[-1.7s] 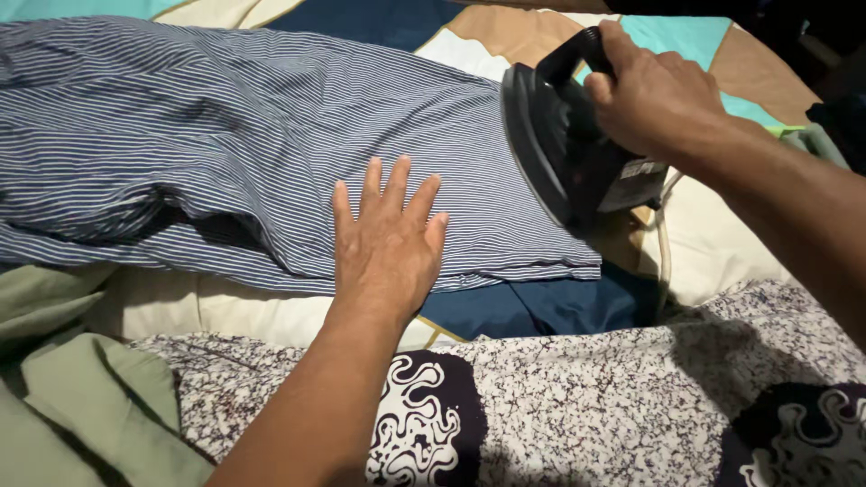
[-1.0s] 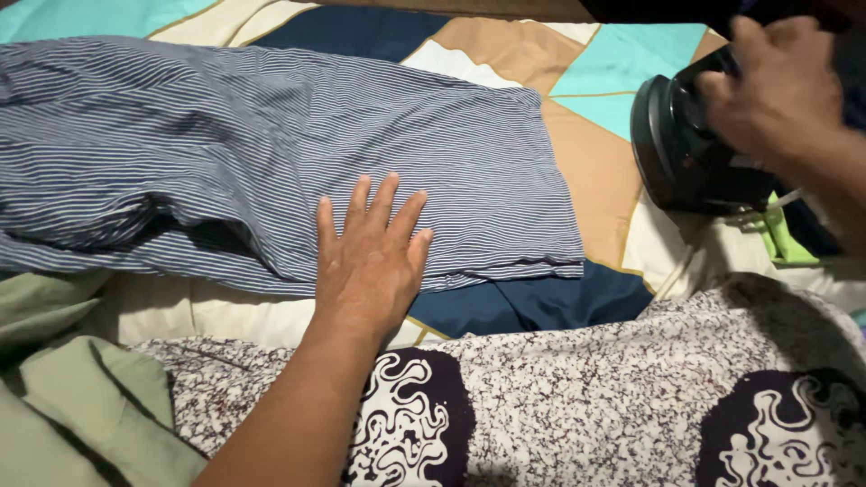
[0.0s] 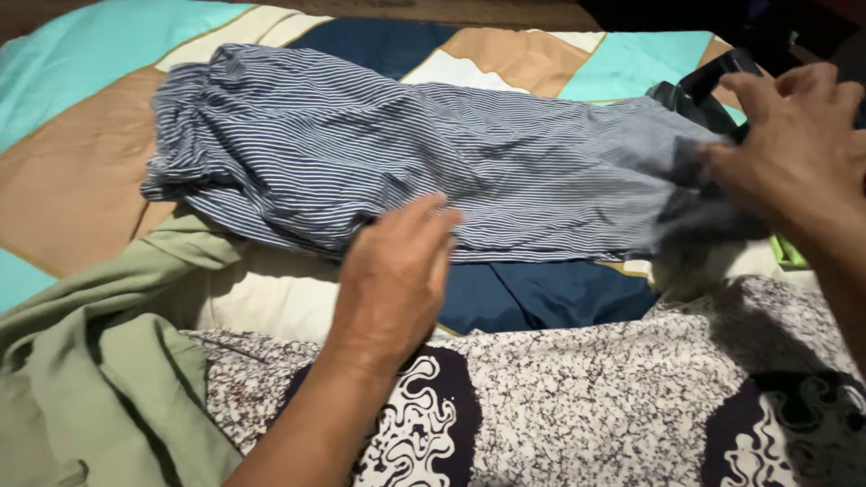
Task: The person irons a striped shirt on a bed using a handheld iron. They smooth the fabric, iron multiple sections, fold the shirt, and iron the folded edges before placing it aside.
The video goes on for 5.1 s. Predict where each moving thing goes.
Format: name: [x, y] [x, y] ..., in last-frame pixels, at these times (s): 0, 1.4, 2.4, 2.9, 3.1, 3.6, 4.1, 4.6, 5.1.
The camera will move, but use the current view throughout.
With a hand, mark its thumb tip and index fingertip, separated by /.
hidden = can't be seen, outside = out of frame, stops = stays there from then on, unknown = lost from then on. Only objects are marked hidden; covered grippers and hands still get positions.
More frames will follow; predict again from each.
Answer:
blue and white striped garment: [440, 162] [454, 171] [443, 175] [445, 175] [446, 161] [447, 170] [451, 179] [448, 155] [377, 96]
sage green cloth: [108, 372] [44, 234] [6, 377] stops
left hand: [457, 236]/[464, 215] [165, 214]/[108, 176] [127, 130]/[110, 141] [209, 149]/[208, 160] [170, 104]/[195, 122] [176, 144]/[172, 139] [99, 143]/[157, 167] [145, 78]/[145, 82] [178, 199]/[145, 186]
right hand: [713, 154]/[738, 89] [465, 223]/[458, 208] [449, 249]/[434, 222] [439, 273]/[433, 223] [486, 211]/[473, 178] [495, 232]/[476, 202] [509, 224]/[501, 212] [517, 230]/[487, 181] [577, 139]/[547, 109]

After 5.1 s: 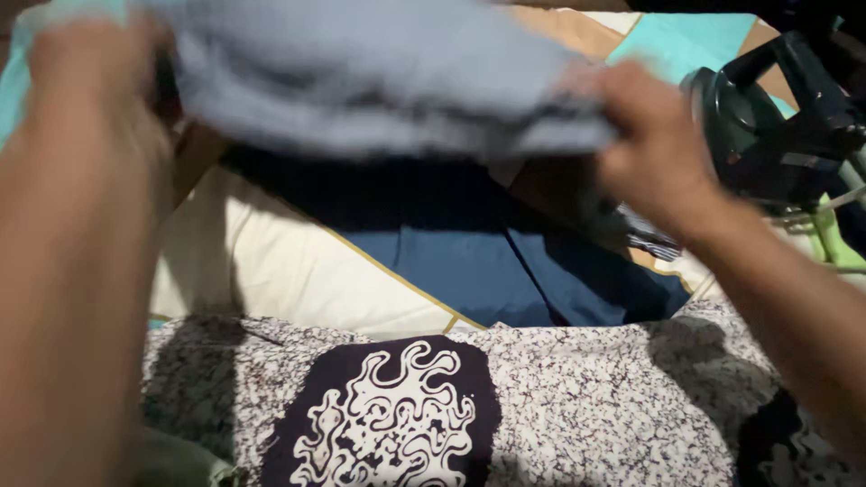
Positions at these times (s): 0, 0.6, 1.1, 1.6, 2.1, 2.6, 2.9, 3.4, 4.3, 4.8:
black clothes iron: [769, 124] [769, 124] [805, 127] [830, 130] [554, 95] [400, 145] [385, 157] [380, 159] [368, 197] [338, 203]
blue and white striped garment: [399, 81] [425, 180] [425, 180] [425, 180] [425, 180] [425, 180] [425, 180] [425, 180] [425, 180] [297, 231]
left hand: [193, 185]/[161, 170] [282, 144]/[285, 94] [572, 191]/[573, 148] [583, 185]/[580, 139] [325, 185]/[321, 155] [297, 197]/[286, 166] [299, 199]/[286, 164] [302, 200]/[288, 170] [275, 200]/[260, 167] [209, 188]/[168, 197]
right hand: [610, 131]/[580, 98] [551, 256]/[517, 222] [796, 75]/[831, 17] [842, 59]/[865, 75] [577, 26]/[586, 57] [414, 88]/[432, 94] [420, 110]/[422, 97] [391, 118]/[380, 88] [382, 110]/[397, 135] [345, 98]/[350, 122]

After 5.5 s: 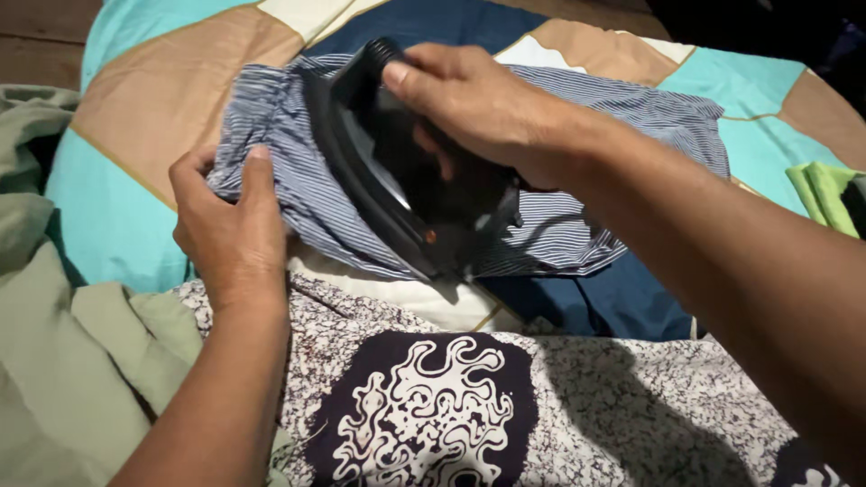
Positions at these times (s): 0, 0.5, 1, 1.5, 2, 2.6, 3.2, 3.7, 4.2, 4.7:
black clothes iron: [406, 169] [389, 185] [432, 159] [425, 144] [409, 188] [447, 170] [479, 149] [640, 98] [506, 127] [519, 145]
blue and white striped garment: [325, 203] [326, 218] [350, 197] [354, 199] [335, 213] [361, 199] [384, 183] [433, 165] stops
left hand: [258, 152]/[210, 149] [264, 171]/[199, 151] [261, 170]/[199, 149] [263, 169]/[201, 149] [267, 176]/[202, 153] [269, 178]/[196, 154] [292, 172]/[198, 180] [252, 150]/[202, 95] [430, 174]/[413, 131] [426, 174]/[410, 132]
right hand: [386, 77]/[383, 100] [354, 107]/[368, 93] [420, 55]/[436, 53] [419, 57]/[433, 6] [398, 116]/[392, 48] [441, 96]/[448, 28] [490, 84]/[497, 56] [653, 31]/[668, 52] [509, 53]/[510, 16] [528, 83]/[535, 18]

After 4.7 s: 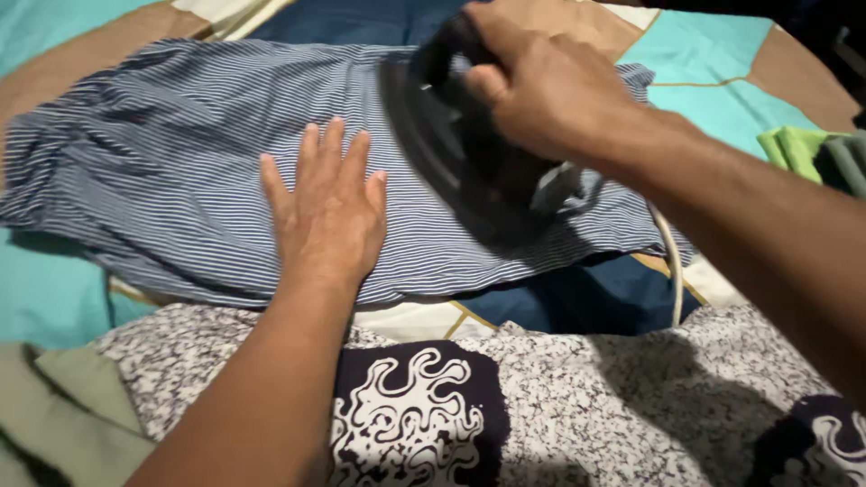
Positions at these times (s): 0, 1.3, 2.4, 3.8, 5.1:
black clothes iron: [474, 142] [557, 185] [495, 132] [553, 186] [614, 133]
left hand: [380, 178]/[360, 134] [390, 194]/[377, 149] [421, 203]/[398, 154] [410, 205]/[387, 159] [409, 207]/[394, 159]
right hand: [476, 76]/[478, 7] [571, 125]/[551, 86] [502, 66]/[499, 43] [568, 134]/[566, 91] [629, 73]/[639, 5]

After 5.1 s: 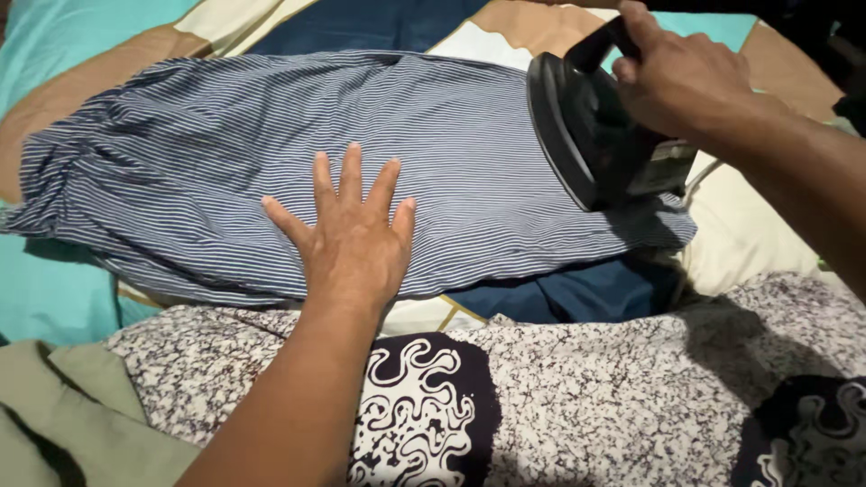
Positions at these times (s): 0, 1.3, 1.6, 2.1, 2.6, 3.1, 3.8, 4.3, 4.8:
black clothes iron: [606, 124] [457, 97] [445, 82] [438, 71] [491, 67] [599, 114] [330, 165] [560, 113] [623, 111]
left hand: [408, 204]/[391, 158] [371, 182]/[339, 132] [371, 182]/[339, 134] [367, 184]/[331, 136] [367, 181]/[336, 135] [364, 182]/[333, 136] [217, 176]/[197, 133] [464, 139]/[460, 95] [474, 169]/[468, 128]
right hand: [619, 65]/outside [461, 103]/[475, 39] [460, 100]/[468, 31] [445, 76]/[462, 20] [497, 25]/outside [594, 75]/[590, 50] [358, 147]/[362, 99] [550, 72]/[574, 50] [631, 63]/[655, 43]

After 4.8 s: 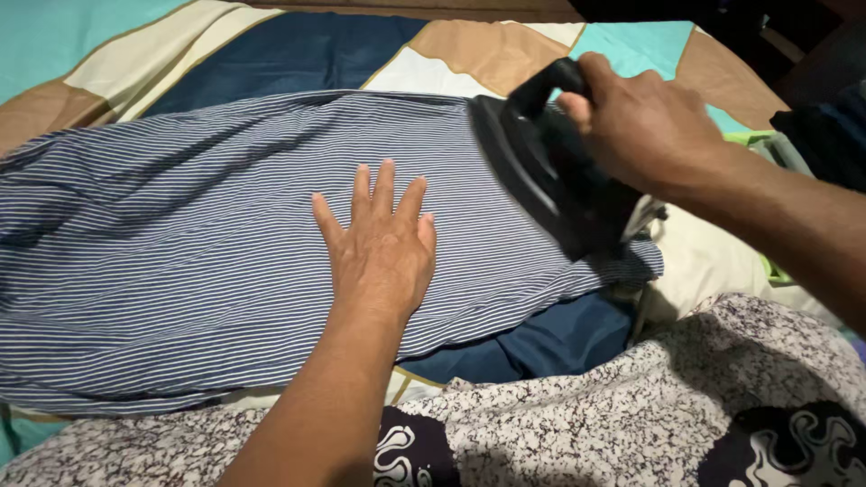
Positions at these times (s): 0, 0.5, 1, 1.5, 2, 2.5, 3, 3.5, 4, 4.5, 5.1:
black clothes iron: [562, 165] [669, 134] [629, 137] stops
blue and white striped garment: [311, 243] [311, 243] [311, 234] [311, 237] [314, 260] [302, 278] [314, 275] [359, 268] [426, 250] [445, 251] [436, 243]
left hand: [428, 218]/[419, 176] [427, 222]/[412, 180] [258, 113]/[243, 58] [251, 119]/[257, 97] [277, 203]/[286, 187] [252, 216]/[242, 198] outside [177, 214]/[81, 159] [368, 292]/[361, 217] [404, 302]/[401, 236] [276, 264]/[229, 245]
right hand: [569, 104]/[590, 82] [689, 68]/[730, 44] [430, 149]/[410, 121] [479, 133]/[454, 86] [551, 182]/[512, 149] [344, 194]/[334, 129] [225, 268]/[193, 190] [237, 292]/[223, 225] [354, 306]/[346, 278] [475, 210]/[439, 186] [379, 251]/[368, 205]

